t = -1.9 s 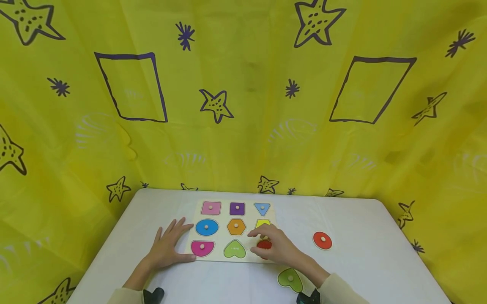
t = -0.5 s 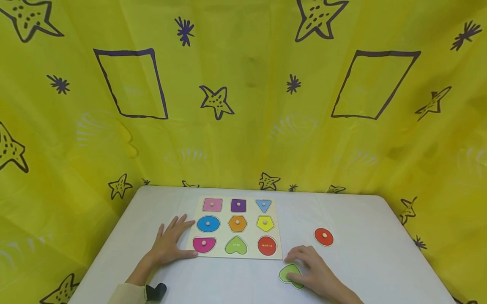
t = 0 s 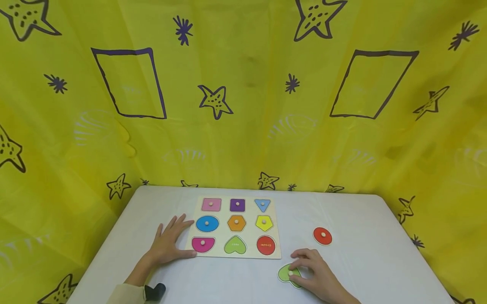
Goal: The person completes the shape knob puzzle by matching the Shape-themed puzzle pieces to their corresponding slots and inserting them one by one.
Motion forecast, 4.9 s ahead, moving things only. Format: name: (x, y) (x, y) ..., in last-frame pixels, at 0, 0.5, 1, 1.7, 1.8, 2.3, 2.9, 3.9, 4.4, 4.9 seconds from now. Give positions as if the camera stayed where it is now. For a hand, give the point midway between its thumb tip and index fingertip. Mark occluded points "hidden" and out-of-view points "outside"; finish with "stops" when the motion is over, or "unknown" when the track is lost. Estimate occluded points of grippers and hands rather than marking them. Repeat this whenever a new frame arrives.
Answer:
green heart puzzle piece: (290, 274) (290, 274) (281, 256) (248, 237) (243, 237) (236, 241) (235, 245) stops
right hand: (292, 276) (292, 276) (285, 258) (250, 239) (246, 239) (238, 243) stops

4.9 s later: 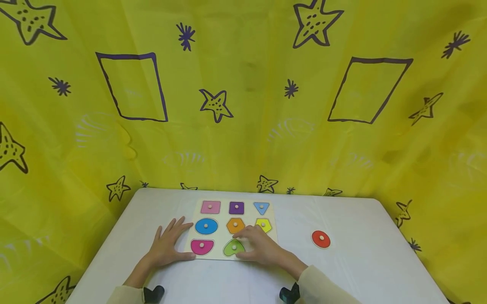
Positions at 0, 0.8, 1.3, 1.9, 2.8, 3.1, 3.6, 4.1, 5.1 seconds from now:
right hand: (237, 248) (261, 235) (286, 221) (311, 218) (323, 234) (324, 236) (324, 239) (324, 239) (323, 235)

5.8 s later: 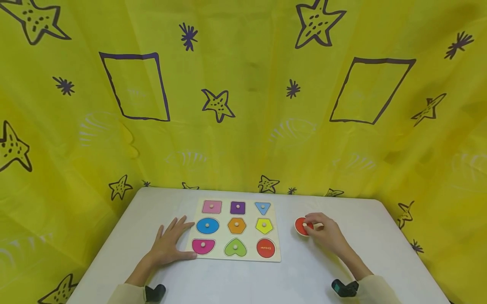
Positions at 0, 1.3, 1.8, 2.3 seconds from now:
red circle puzzle piece: (304, 226) (269, 243) (266, 247) (267, 247)
right hand: (308, 226) (273, 244) (270, 248) (269, 249)

